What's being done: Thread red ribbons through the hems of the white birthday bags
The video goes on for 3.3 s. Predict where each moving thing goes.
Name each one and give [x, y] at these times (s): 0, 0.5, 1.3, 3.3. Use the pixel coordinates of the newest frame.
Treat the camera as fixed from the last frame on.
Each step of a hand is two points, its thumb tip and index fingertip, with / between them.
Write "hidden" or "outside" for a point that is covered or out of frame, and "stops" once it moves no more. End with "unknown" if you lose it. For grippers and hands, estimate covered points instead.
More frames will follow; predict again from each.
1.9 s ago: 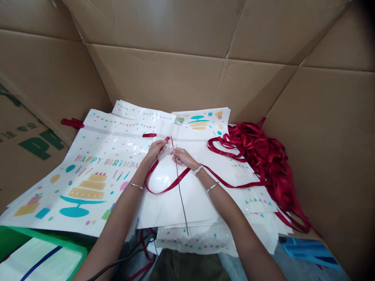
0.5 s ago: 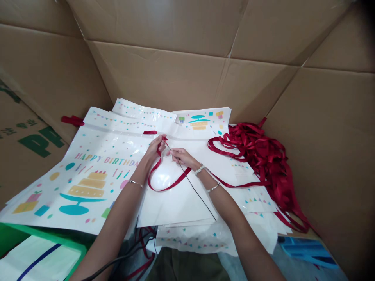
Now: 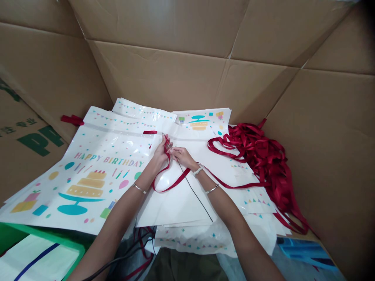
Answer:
white birthday bag: [176, 183] [176, 182] [189, 178] [182, 177]
red ribbon: [179, 180] [180, 179] [198, 164] [188, 177]
thin metal threading rod: [192, 187] [184, 187] [175, 183] [201, 202]
left hand: [165, 134]/[166, 136] [163, 137]/[161, 134] [157, 137]/[155, 135] unknown

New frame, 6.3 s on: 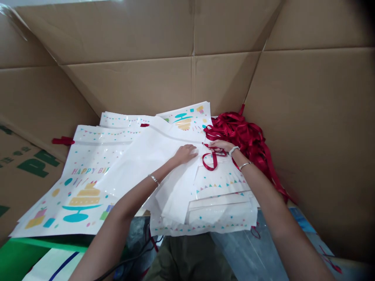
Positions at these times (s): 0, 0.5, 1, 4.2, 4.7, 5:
red ribbon: [213, 161] [215, 160] [216, 160] [206, 145] stops
left hand: [197, 154]/[195, 149] [200, 154]/[199, 147] [204, 151]/[201, 145] stops

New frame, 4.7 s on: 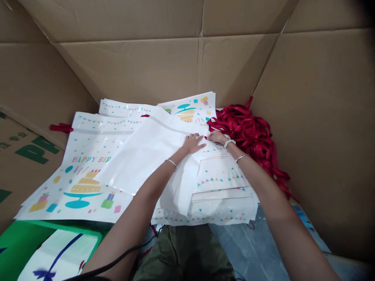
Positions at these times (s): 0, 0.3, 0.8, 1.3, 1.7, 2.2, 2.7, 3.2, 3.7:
white birthday bag: [152, 156] [152, 157] [152, 156] [151, 158] [152, 157] [153, 159] [156, 159] [167, 166] [167, 167]
left hand: [205, 144]/[203, 137] [205, 144]/[203, 136] [206, 144]/[203, 137] [205, 144]/[202, 136] [205, 144]/[202, 137] [204, 144]/[201, 137] [204, 144]/[201, 137] [163, 125]/[157, 118] [141, 129]/[138, 131]

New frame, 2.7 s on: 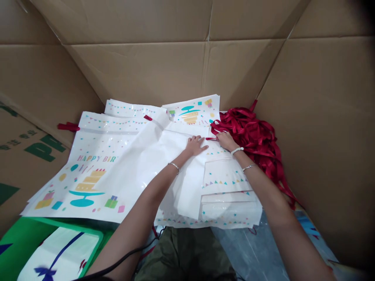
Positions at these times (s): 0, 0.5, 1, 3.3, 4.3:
white birthday bag: [159, 160] [170, 167] [170, 168] [174, 168] [174, 168]
left hand: [208, 146]/[205, 139] [167, 126]/[161, 119] [145, 130]/[142, 131] stops
right hand: [220, 138]/[217, 140] [220, 138]/[217, 140] [217, 138]/[215, 139] [210, 137]/[210, 133] [205, 136]/[204, 131]

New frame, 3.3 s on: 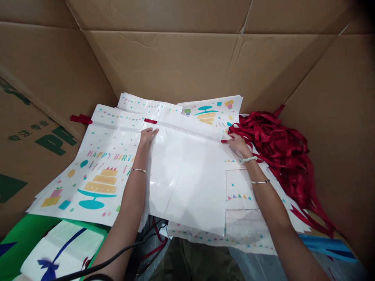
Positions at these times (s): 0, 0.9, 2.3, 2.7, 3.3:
red ribbon: [225, 141] [225, 142] [237, 150] stops

